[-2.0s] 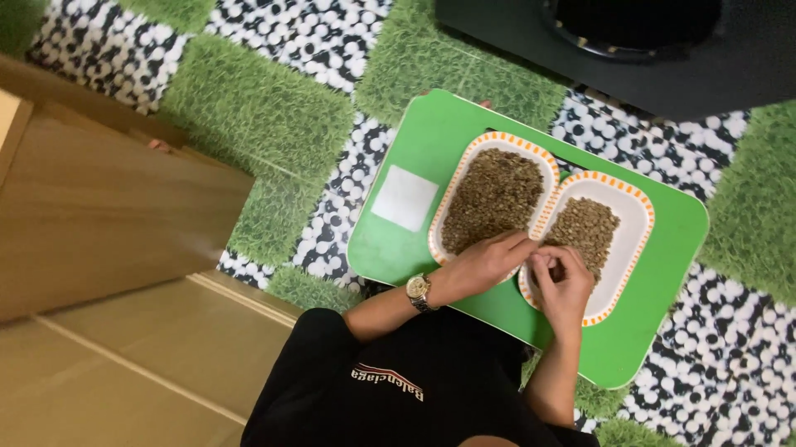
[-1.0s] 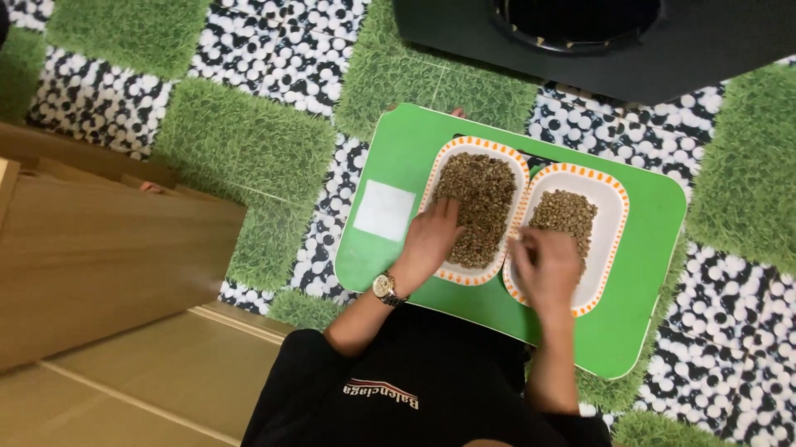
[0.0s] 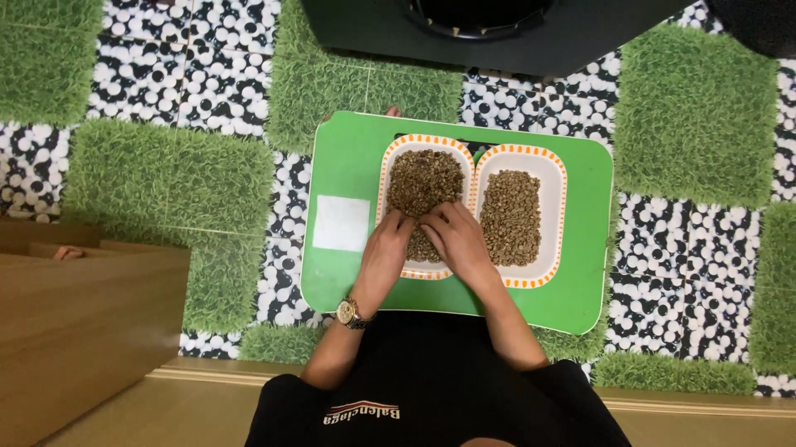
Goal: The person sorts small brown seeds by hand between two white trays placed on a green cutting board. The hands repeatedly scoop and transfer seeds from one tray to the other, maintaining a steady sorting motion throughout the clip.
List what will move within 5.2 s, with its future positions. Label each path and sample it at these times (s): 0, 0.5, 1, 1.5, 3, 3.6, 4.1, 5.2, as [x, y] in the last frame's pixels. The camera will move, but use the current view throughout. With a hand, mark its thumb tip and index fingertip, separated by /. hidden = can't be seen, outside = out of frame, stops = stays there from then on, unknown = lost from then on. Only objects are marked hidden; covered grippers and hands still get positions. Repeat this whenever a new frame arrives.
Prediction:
pinch of small brown seeds: hidden hidden hidden hidden hidden [419, 222] [474, 227] [517, 247]
left hand: [410, 228]/[413, 224] [413, 228]/[417, 226] [414, 228]/[418, 228] [425, 233]/[415, 226] [417, 226]/[419, 227] [413, 240]/[413, 237] [429, 241]/[429, 239] [509, 263]/[501, 257]
right hand: [422, 226]/[424, 223] [427, 229]/[424, 222] [430, 232]/[425, 224] [431, 230]/[428, 224] [420, 223]/[421, 211] [417, 223]/[420, 220] [469, 231]/[474, 230] [519, 244]/[521, 249]

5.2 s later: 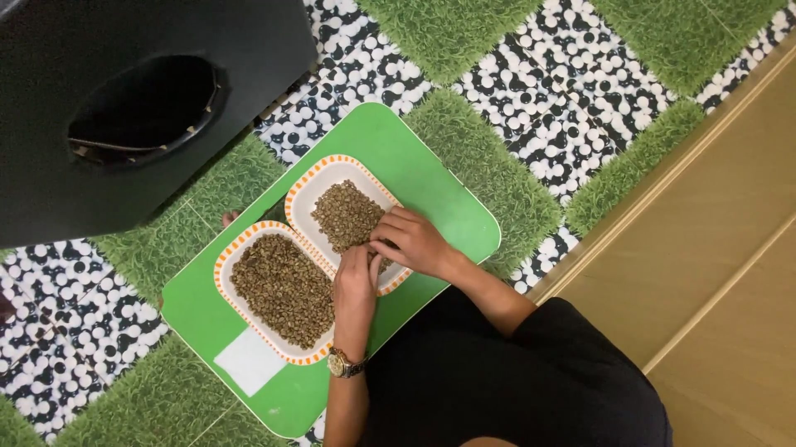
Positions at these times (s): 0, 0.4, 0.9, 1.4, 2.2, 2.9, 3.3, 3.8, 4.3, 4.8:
pinch of small brown seeds: hidden hidden hidden hidden [294, 282] [300, 279] [339, 245] [358, 233] hidden hidden
left hand: [382, 256]/[374, 256] [297, 277]/[274, 268] [289, 302]/[279, 274] [292, 304]/[286, 281] [303, 293]/[297, 296] [296, 294]/[299, 285] [315, 286]/[316, 282] [354, 257]/[350, 259] [344, 257]/[340, 259] [276, 298]/[260, 277]
right hand: [371, 239]/[376, 240] [340, 256]/[342, 246] [304, 255]/[291, 241] [303, 275]/[304, 266] [299, 280]/[293, 279] [309, 277]/[296, 278] [343, 245]/[338, 246] [360, 234]/[356, 232] [353, 236]/[348, 232] [288, 269]/[277, 255]

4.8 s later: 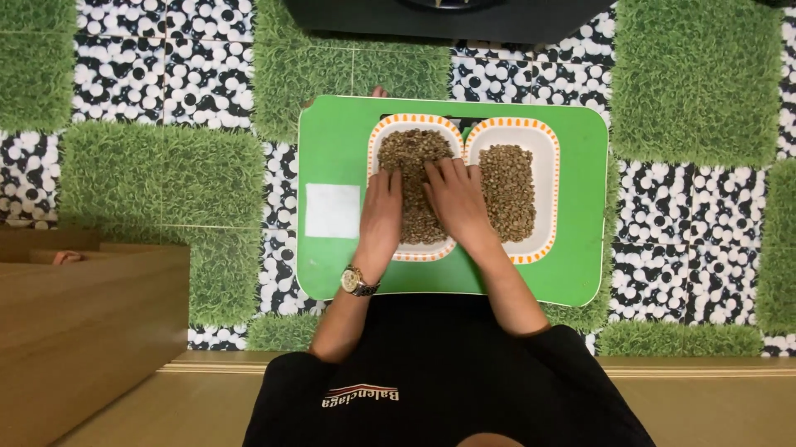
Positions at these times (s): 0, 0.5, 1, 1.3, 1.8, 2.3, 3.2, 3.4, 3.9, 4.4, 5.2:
pinch of small brown seeds: hidden hidden hidden hidden hidden [424, 191] [418, 200] [418, 200] [455, 204] [504, 200] hidden
left hand: [395, 196]/[399, 170] [398, 190]/[408, 185] [411, 191]/[412, 190] [415, 189]/[411, 189] [410, 195]/[411, 190] [423, 198]/[425, 190] [413, 204]/[420, 199] [412, 206]/[419, 200] [440, 205]/[444, 201] [480, 217]/[486, 212] [403, 190]/[394, 177]
right hand: [426, 183]/[427, 165] [418, 191]/[419, 182] [419, 188]/[422, 184] [419, 187]/[423, 185] [416, 190]/[422, 188] [428, 193]/[426, 195] [422, 202]/[425, 206] [422, 202]/[425, 203] [453, 211]/[458, 204] [505, 202]/[506, 201] [478, 203]/[481, 203]

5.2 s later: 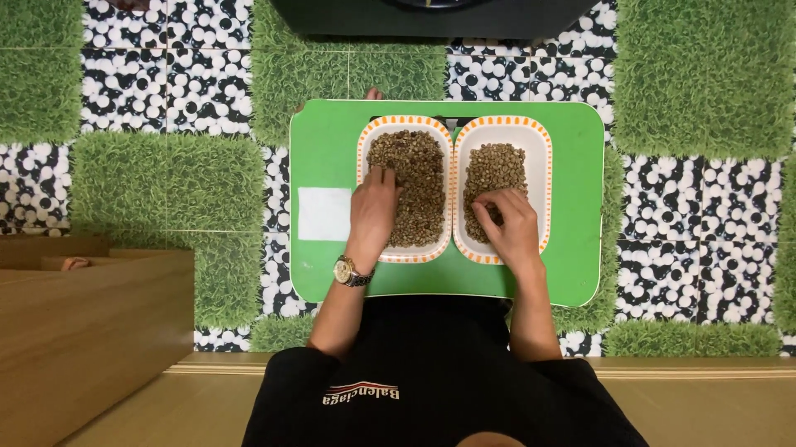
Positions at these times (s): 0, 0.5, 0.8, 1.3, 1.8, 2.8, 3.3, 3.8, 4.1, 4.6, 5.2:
left hand: [401, 191]/[391, 178] [400, 189]/[398, 184] [407, 189]/[403, 187] [402, 188]/[405, 189] [415, 195]/[407, 189] [406, 205]/[404, 203] stops
right hand: [475, 203]/[477, 202] [470, 205]/[472, 203] [471, 206]/[473, 203] [474, 207]/[475, 206] [471, 205]/[472, 203] [418, 197]/[420, 190] [414, 203]/[417, 199] [412, 202]/[414, 200] [411, 203]/[414, 200] [410, 201]/[413, 198] [414, 198]/[421, 200]

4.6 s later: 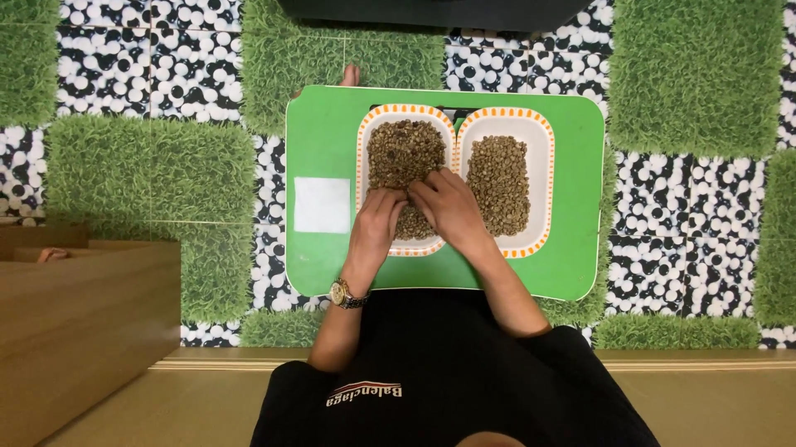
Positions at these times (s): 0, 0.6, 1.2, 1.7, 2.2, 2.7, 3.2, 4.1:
pinch of small brown seeds: hidden hidden [426, 188] [440, 191] [498, 191] hidden hidden hidden
left hand: [404, 200]/[408, 198] [405, 200]/[408, 195] [417, 196]/[419, 191] [420, 196]/[420, 195] [424, 201]/[426, 196] [426, 205]/[431, 201] [424, 206]/[433, 197] [418, 202]/[414, 200]
right hand: [411, 193]/[414, 190] [416, 190]/[422, 192] [424, 188]/[432, 193] [439, 194]/[442, 192] [496, 193]/[504, 194] [434, 199]/[433, 198] [445, 199]/[449, 194] [420, 188]/[422, 172]

